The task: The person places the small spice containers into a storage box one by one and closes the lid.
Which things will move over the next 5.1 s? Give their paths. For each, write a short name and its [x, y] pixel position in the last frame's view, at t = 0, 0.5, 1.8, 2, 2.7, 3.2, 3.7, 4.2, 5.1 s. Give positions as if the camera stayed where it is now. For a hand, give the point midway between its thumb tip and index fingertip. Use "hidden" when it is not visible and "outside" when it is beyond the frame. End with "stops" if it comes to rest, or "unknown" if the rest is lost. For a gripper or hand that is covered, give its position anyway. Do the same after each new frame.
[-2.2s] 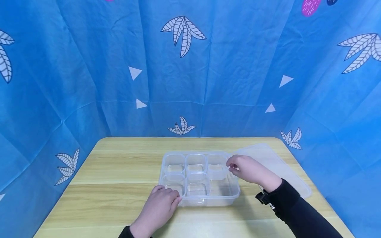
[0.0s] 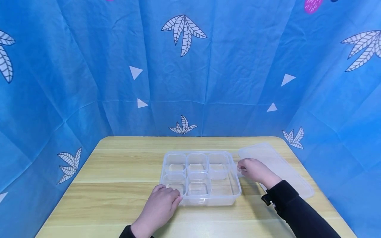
small clear plastic spice container: [245, 175] [246, 172] [248, 161] [248, 160] [242, 161] [233, 165] [228, 171] [225, 176] [223, 182]
right hand: [239, 172] [237, 171] [242, 165] [242, 165] [237, 169] [228, 175] [222, 181] [219, 186] [217, 191]

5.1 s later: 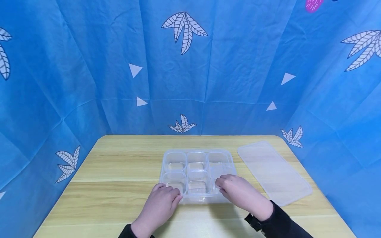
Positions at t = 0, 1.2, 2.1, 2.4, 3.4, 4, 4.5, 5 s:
right hand: [217, 190] [216, 193] [217, 194] [218, 192] [218, 191] [220, 197] stops

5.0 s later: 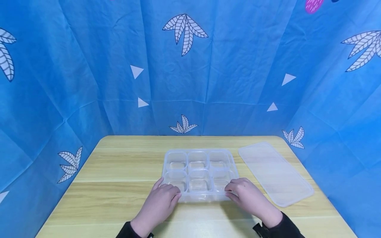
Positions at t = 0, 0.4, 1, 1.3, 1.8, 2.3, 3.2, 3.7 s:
right hand: [221, 195] [221, 193] [221, 192] [223, 188] [233, 179] [252, 165] [274, 156] [282, 161]

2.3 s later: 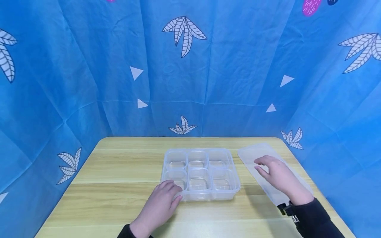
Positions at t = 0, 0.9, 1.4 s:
right hand: [251, 165] [272, 157] [281, 162]

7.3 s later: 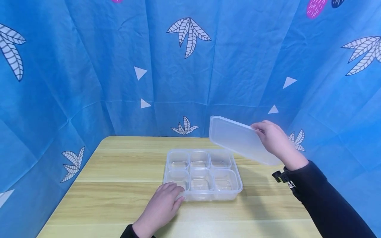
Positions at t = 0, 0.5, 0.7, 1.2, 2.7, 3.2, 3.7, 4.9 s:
translucent rectangular lid: [248, 141] [235, 136] [228, 136] [214, 135] [204, 162] [202, 165] [202, 168] [203, 168]
left hand: [180, 196] [180, 196] [180, 195] [180, 195] [180, 195] [174, 201] [163, 200] [157, 189]
right hand: [250, 129] [233, 127] [226, 128] [213, 130] [203, 178] [202, 184] [201, 190] [211, 180]

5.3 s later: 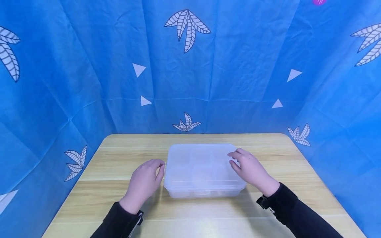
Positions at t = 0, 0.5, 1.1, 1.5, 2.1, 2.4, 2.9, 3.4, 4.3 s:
left hand: [159, 168] [162, 160] [165, 161] [164, 163] stops
right hand: [225, 160] [232, 154] [233, 155] stops

